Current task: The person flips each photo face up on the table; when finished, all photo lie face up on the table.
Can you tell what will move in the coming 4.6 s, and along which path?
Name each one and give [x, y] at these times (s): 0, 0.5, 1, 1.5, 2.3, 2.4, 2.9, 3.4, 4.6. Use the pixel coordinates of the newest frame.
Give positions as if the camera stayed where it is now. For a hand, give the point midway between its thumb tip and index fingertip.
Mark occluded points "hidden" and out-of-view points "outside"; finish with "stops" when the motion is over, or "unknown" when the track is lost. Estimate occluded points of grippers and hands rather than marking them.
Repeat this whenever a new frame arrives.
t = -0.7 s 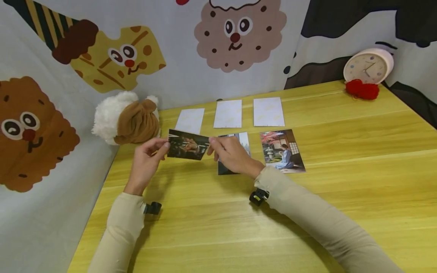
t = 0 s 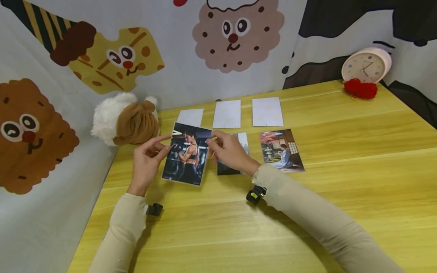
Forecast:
gym workout photo: [187, 154] [181, 152] [186, 156] [187, 157] [184, 161] stops
left hand: [170, 142] [166, 144] [171, 151] [174, 157] [174, 163] [174, 163] [174, 164] [182, 145] [249, 113]
right hand: [207, 142] [197, 144] [197, 154] [197, 156] [194, 163] [194, 164] [194, 163] [194, 153] [283, 105]

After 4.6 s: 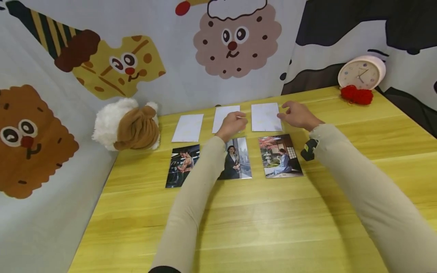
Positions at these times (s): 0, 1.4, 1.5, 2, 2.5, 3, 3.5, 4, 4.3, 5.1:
green forest photo: [266, 117] [267, 114] [266, 115] [268, 109] [264, 110] [262, 103] [262, 100] [255, 103] [254, 104] [257, 117]
left hand: [248, 118] [254, 112] [255, 111] [265, 103] [269, 101] [255, 104] [246, 101] [243, 100] [241, 101] [257, 106]
right hand: [281, 110] [281, 106] [278, 107] [270, 100] [273, 98] [279, 95] [282, 94] [271, 98] [269, 100] [268, 104]

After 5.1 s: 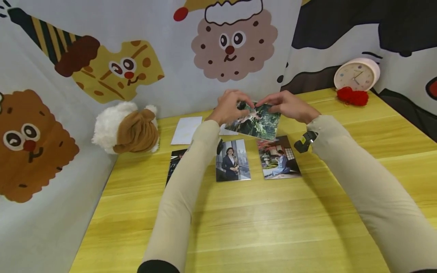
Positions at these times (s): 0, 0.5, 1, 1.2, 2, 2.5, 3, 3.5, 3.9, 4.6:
green forest photo: [254, 120] [254, 113] [246, 97] [250, 101] [261, 114] [262, 118] stops
motorcycle rider photo: [227, 131] [227, 131] [227, 131] [227, 131] [227, 131] [227, 131] [227, 131] [227, 131] [225, 119] [225, 118]
left hand: [254, 109] [243, 106] [235, 97] [240, 101] [250, 121] [252, 121] [239, 118] [210, 122] [213, 124] [214, 123]
right hand: [265, 107] [269, 94] [268, 97] [266, 100] [271, 116] [272, 119] [271, 114] [251, 118] [236, 125] [236, 126]

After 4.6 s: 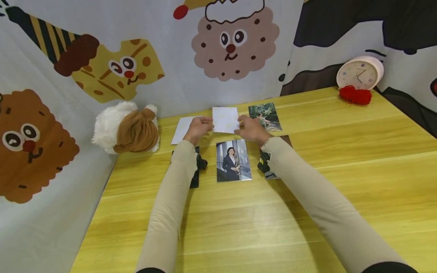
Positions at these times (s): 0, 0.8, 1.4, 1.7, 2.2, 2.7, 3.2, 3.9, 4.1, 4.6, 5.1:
motorcycle rider photo: [225, 120] [223, 114] [224, 112] [223, 110] [222, 109] [224, 107] [219, 112] [223, 109] [223, 110] [218, 110] [214, 109]
left hand: [215, 122] [217, 112] [220, 108] [224, 105] [228, 107] [233, 109] [221, 104] [218, 108] [218, 109] [217, 109] [215, 107]
right hand: [237, 125] [232, 116] [227, 106] [226, 102] [228, 103] [234, 106] [239, 111] [244, 107] [245, 107] [240, 108] [236, 110]

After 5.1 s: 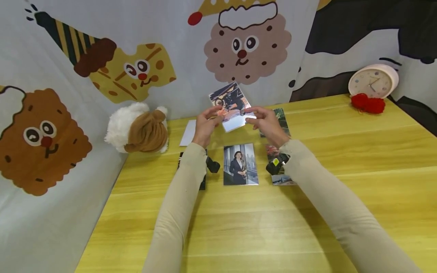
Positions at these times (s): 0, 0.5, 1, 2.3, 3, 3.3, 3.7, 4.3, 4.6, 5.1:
motorcycle rider photo: [232, 107] [235, 108] [240, 111] [237, 126] [232, 110] [234, 107] [233, 111] [236, 117] [236, 119] [235, 123]
left hand: [224, 111] [229, 114] [215, 107] [231, 119] [222, 108] [224, 114] [224, 118] [226, 122] [228, 123] [227, 127]
right hand: [246, 114] [248, 112] [257, 108] [249, 107] [246, 114] [249, 110] [245, 114] [246, 119] [245, 120] [244, 126]

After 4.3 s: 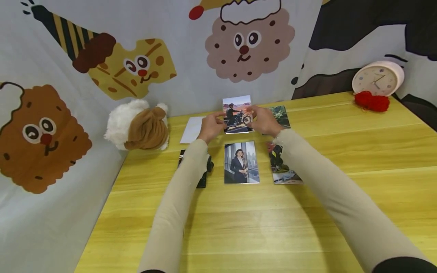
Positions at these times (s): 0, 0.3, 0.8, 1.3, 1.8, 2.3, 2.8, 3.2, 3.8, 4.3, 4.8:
motorcycle rider photo: [238, 114] [238, 117] [237, 121] stops
white-backed photo: [191, 129] [191, 129] [191, 129] [191, 129] [191, 129] [191, 129] [196, 130] [196, 130] [197, 128] [198, 123] [201, 122]
left hand: [227, 120] [230, 121] [228, 125] [228, 126] [228, 126] [200, 123] [186, 133] [187, 134] [187, 132] [187, 123] [188, 122]
right hand: [248, 116] [247, 118] [246, 124] [247, 127] [246, 129] [241, 122] [213, 125] [205, 130] [205, 133] [204, 138] [201, 124]

